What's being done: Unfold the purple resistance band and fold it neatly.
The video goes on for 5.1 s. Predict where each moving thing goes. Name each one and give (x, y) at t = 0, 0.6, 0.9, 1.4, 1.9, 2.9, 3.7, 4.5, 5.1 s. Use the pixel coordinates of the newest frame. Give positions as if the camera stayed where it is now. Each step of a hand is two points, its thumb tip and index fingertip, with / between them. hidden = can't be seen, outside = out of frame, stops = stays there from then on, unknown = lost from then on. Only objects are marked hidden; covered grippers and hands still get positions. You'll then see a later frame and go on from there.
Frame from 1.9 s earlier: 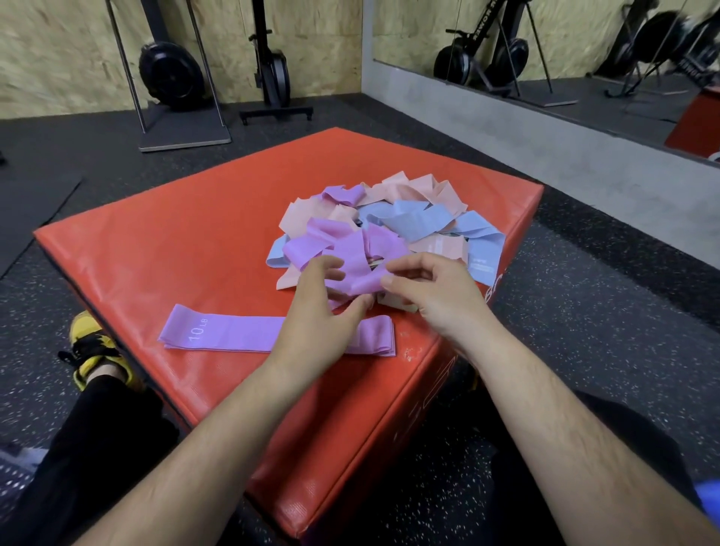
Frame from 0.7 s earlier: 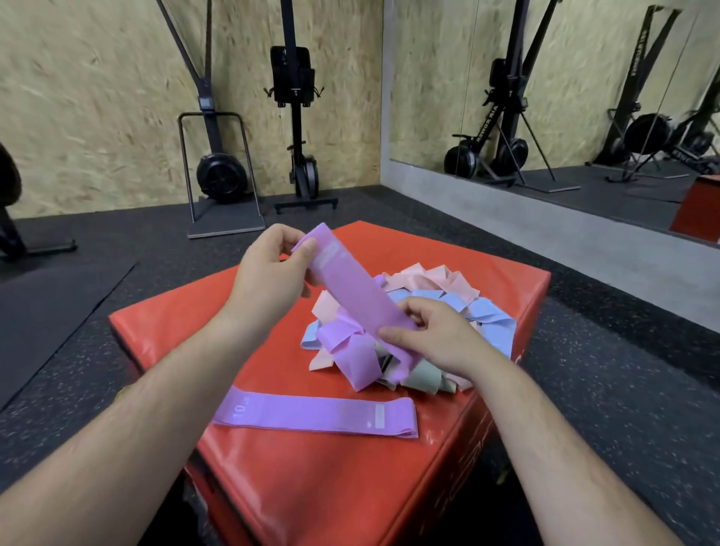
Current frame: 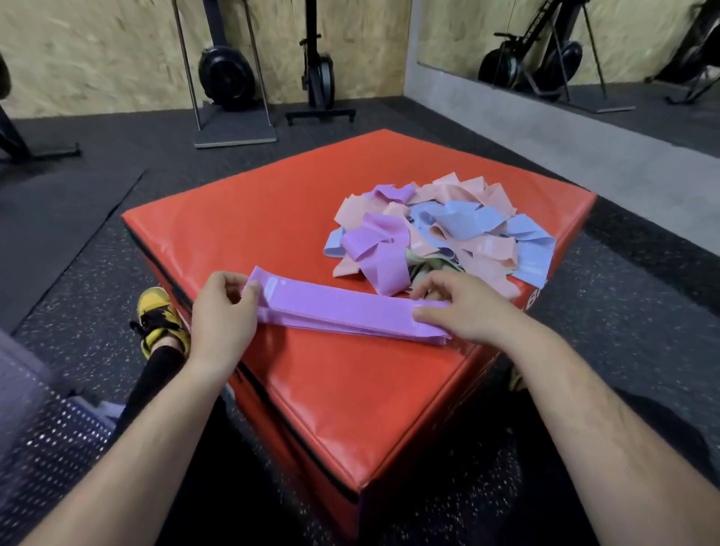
purple resistance band: (377, 248) (377, 248) (377, 248) (391, 238) (394, 220) (375, 209) (347, 315) (349, 316) (357, 314)
left hand: (252, 280)/(247, 284) (347, 329)/(344, 304) (369, 332)/(371, 315) (390, 292)/(386, 264) (388, 223)/(399, 206) (383, 133)/(386, 131) (254, 274)/(258, 261) (349, 336)/(352, 305) (380, 263)/(386, 241)
right hand: (415, 314)/(412, 301) (408, 343)/(405, 312) (409, 327)/(407, 306) (396, 279)/(385, 266) (401, 234)/(394, 202) (379, 179)/(369, 174) (429, 304)/(428, 288) (397, 340)/(393, 306) (390, 266)/(386, 241)

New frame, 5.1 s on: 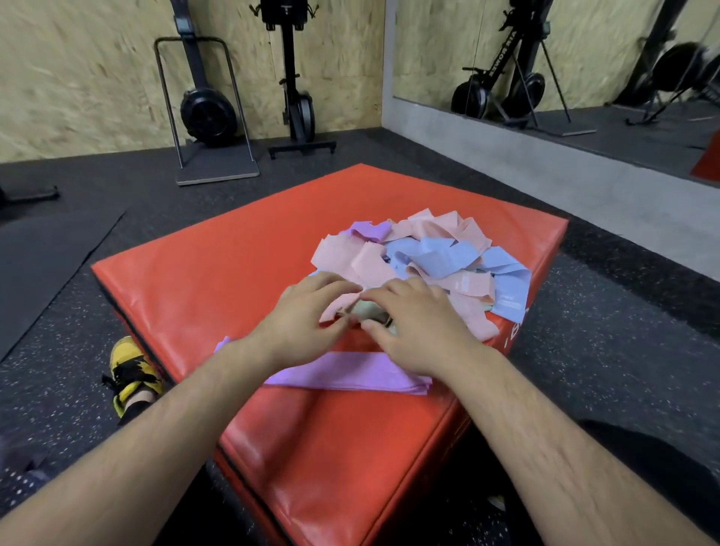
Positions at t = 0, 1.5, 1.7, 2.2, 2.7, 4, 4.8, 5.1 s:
purple resistance band: (370, 230) (352, 341) (360, 384) (319, 402) (322, 399) (331, 374) stops
left hand: (353, 315)/(359, 290) (333, 323)/(344, 312) (341, 371)/(315, 319) (287, 363)/(294, 363) (224, 361)/(242, 343) (342, 399)/(332, 350) (337, 385)/(338, 353) (330, 375)/(336, 356)
right hand: (363, 318)/(359, 291) (377, 283)/(375, 291) (362, 346)/(364, 354) (315, 408)/(318, 384) (359, 424)/(347, 400) (401, 367)/(397, 353) (353, 388)/(347, 355) (354, 386)/(354, 364)

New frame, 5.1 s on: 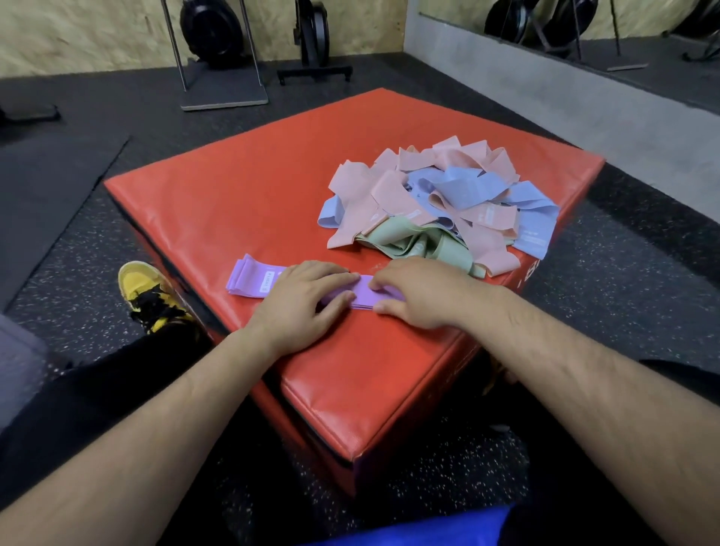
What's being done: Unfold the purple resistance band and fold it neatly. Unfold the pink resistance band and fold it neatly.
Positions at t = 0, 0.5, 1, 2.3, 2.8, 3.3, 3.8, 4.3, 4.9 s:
stack of purple resistance bands: (351, 293) (351, 293) (359, 289) (333, 288) (219, 175) (232, 188) stops
pink resistance band: (354, 203) (354, 203) (354, 203) (354, 203) (354, 203) (354, 203) (354, 203) (354, 203) (397, 214)
left hand: (349, 293)/(355, 277) (342, 290)/(349, 275) (344, 289)/(348, 272) (235, 294)/(219, 285) (147, 204)/(129, 190) (165, 206)/(161, 189) (232, 204)/(232, 194) (354, 199)/(354, 181) (397, 216)/(393, 209)
right hand: (373, 304)/(372, 285) (380, 294)/(375, 284) (377, 295)/(380, 279) (428, 302)/(445, 300) (303, 151)/(310, 126) (302, 181)/(296, 182) (268, 188)/(275, 183) (373, 184)/(366, 172) (413, 213)/(405, 208)

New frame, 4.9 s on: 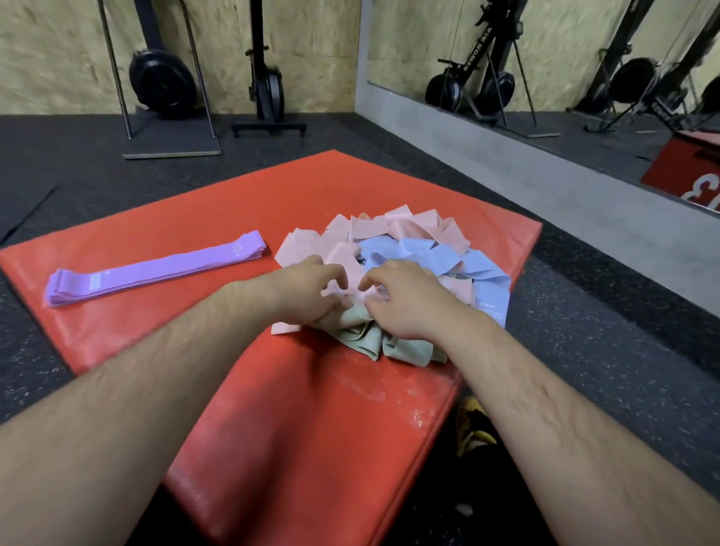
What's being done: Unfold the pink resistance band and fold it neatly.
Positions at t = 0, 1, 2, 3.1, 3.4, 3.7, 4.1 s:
pink resistance band: (351, 287) (279, 268) (256, 247) (286, 374) (283, 384) stops
pink resistance band: hidden hidden (299, 295) (299, 295) (299, 295) (302, 286) (307, 279)
left hand: (351, 299)/(346, 288) (259, 254)/(251, 251) (168, 252)/(174, 241) (180, 379)/(199, 374) (240, 331)/(243, 323) (313, 299)/(308, 280) (307, 283)/(297, 282)
right hand: (368, 296)/(359, 288) (258, 285)/(277, 285) (281, 266)/(295, 244) (355, 381)/(346, 370) (323, 337)/(321, 331) (316, 300)/(314, 289) (308, 297)/(305, 275)

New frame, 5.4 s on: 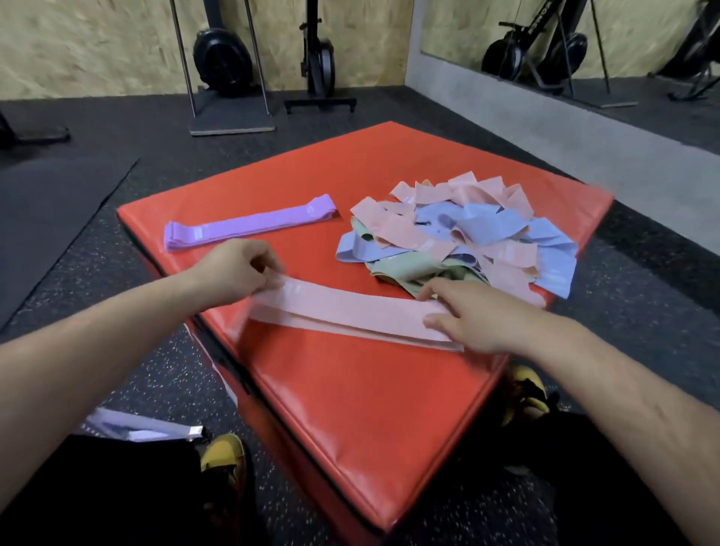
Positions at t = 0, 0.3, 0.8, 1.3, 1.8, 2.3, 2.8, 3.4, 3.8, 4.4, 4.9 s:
pink resistance band: (351, 310) (355, 320) (365, 323) (365, 323) (365, 323) (365, 323) (365, 323) hidden hidden hidden hidden
pink resistance band: (399, 232) (399, 232) (399, 232) (421, 235) (394, 194) (331, 243) (343, 238) (356, 321) (380, 324) (364, 329) (364, 329)
left hand: (274, 285)/(276, 276) (286, 299)/(293, 292) (353, 316)/(356, 295) (427, 246)/(423, 240) (399, 187)/(399, 215) (314, 224)/(328, 219) (261, 222)/(270, 217) (300, 305)/(302, 297) (353, 334)/(363, 313) (388, 240)/(385, 233) (389, 235)/(383, 230)
right hand: (422, 318)/(417, 298) (423, 322)/(417, 306) (406, 306)/(404, 291) (433, 241)/(428, 247) (392, 224)/(386, 229) (348, 256)/(359, 253) (422, 243)/(428, 238) (426, 328)/(436, 315) (426, 342)/(416, 313) (403, 232)/(393, 238) (405, 238)/(390, 233)

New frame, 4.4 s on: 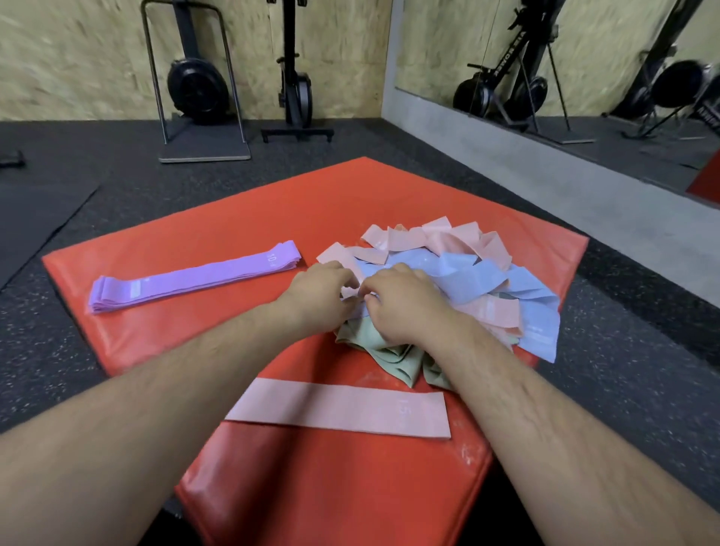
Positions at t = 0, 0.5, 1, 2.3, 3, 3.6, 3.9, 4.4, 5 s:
pink resistance band: (344, 263) (342, 258) (330, 298) (312, 385) (344, 406) stops
pink resistance band: (493, 315) (493, 315) (493, 315) (493, 315) (493, 315) (493, 315) (493, 315) (499, 330) (419, 284)
left hand: (356, 299)/(353, 290) (357, 293)/(351, 288) (339, 271)/(333, 292) (227, 354)/(233, 356) (317, 438)/(339, 396) (445, 354)/(449, 333) (492, 352)/(491, 329) (485, 354)/(480, 327) (389, 219)/(393, 213)
right hand: (372, 294)/(361, 297) (374, 300)/(359, 293) (329, 300)/(341, 301) (389, 388)/(386, 373) (381, 434)/(369, 394) (475, 341)/(469, 334) (518, 358)/(510, 338) (510, 332)/(516, 336) (421, 304)/(427, 260)

